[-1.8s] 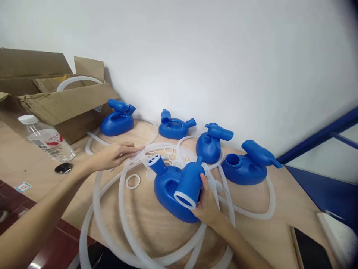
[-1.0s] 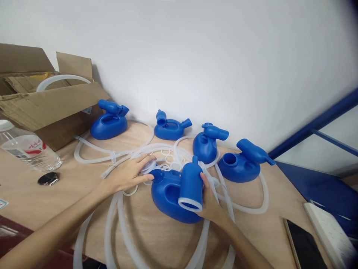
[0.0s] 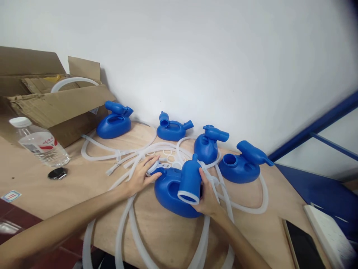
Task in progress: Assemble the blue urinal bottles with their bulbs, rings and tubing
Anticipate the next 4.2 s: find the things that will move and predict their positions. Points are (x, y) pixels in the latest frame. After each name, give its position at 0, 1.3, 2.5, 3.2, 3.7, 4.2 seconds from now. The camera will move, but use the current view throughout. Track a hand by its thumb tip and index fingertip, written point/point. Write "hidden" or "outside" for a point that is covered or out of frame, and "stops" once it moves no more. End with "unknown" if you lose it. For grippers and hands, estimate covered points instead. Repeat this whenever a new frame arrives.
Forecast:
translucent white tube with cap: (134, 228) (126, 227) (127, 224) (126, 222) (126, 223) (128, 225)
left hand: (158, 172)/(160, 155) (168, 175)/(168, 173) (168, 170)/(164, 173) stops

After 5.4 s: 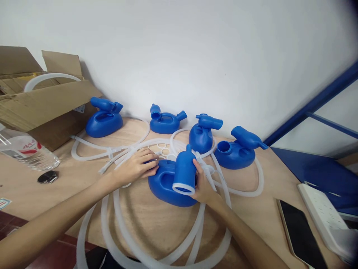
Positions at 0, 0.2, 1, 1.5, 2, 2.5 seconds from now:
translucent white tube with cap: (121, 223) (121, 223) (123, 218) (121, 228) (127, 240) (105, 266)
left hand: (157, 168)/(159, 168) (160, 167)/(157, 168) (156, 165)/(157, 167) (147, 164)/(151, 143) (104, 172)/(118, 161) outside/(130, 267)
right hand: (180, 187)/(189, 158) (180, 187)/(188, 158) (181, 189)/(190, 159) (180, 187)/(192, 155) (177, 182)/(193, 153) (174, 178)/(187, 151)

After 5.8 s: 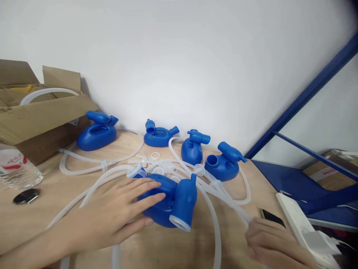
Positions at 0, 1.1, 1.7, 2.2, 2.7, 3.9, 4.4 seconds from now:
blue receiver cup with white rim: (184, 203) (184, 203) (184, 203) (184, 203) (183, 194) (179, 193) (178, 194)
translucent white tube with cap: hidden (259, 197) (223, 219) (227, 240) (243, 264) (230, 257) (230, 260)
blue urinal bottle: (161, 203) (161, 202) (161, 203) (160, 202) (158, 200) (155, 192) (155, 192)
left hand: (146, 214)/(165, 194) (174, 205)/(175, 179) (176, 206)/(174, 180) (173, 202)/(176, 175) (166, 215)/(188, 182) (172, 216)/(182, 197) (171, 217)/(180, 198)

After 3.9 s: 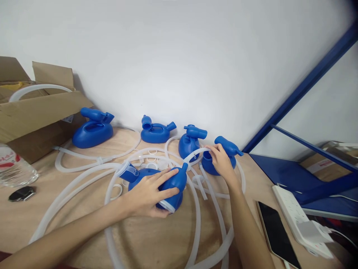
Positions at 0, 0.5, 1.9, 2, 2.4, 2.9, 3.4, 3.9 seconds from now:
translucent white tube with cap: (224, 247) (224, 249) (232, 209) (233, 209) (230, 208) (233, 223) (236, 227) (237, 228)
left hand: (167, 209)/(177, 191) (166, 211)/(175, 191) (165, 217)/(171, 194) (165, 216)/(171, 194) (166, 219)/(173, 189) stops
right hand: (211, 150)/(204, 147) (212, 149)/(204, 147) (187, 161)/(190, 151) (186, 163)/(188, 155) (188, 159)/(182, 152) (197, 163)/(181, 160) (178, 161)/(185, 165) (178, 165)/(182, 168)

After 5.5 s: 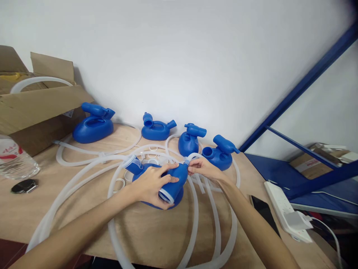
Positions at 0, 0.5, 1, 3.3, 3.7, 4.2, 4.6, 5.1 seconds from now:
blue receiver cup with white rim: (174, 183) (174, 183) (174, 184) (198, 157) (193, 166) (193, 166) (207, 150) (204, 149)
translucent white tube with cap: (234, 232) (229, 249) (231, 206) (247, 191) (248, 209) (245, 202) (233, 238) (245, 205)
translucent white lid with strap: hidden hidden hidden hidden (176, 156) (180, 158) (202, 136) (199, 135)
right hand: (186, 169)/(187, 172) (187, 168)/(182, 167) (186, 165)/(181, 166) (195, 164)/(203, 143) (188, 175)/(193, 153) (187, 173)/(194, 154) (206, 155)/(208, 145) (199, 155)/(207, 143)

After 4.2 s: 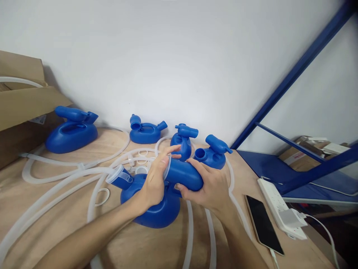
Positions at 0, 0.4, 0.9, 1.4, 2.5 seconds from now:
blue receiver cup with white rim: (183, 175) (197, 156) (194, 154) (194, 154) (179, 165)
translucent white tube with cap: (242, 215) (231, 268) (242, 220) (243, 220) (241, 217)
translucent white lid with strap: (167, 168) (190, 141) (187, 139) (187, 141) (162, 168)
left hand: (167, 156)/(180, 147) (180, 167)/(177, 140) (168, 155)/(175, 155) (175, 160)/(177, 159) (168, 180)/(174, 153)
right hand: (177, 183)/(184, 160) (196, 162)/(198, 149) (188, 162)/(198, 147) (187, 164)/(200, 147) (175, 176)/(184, 149)

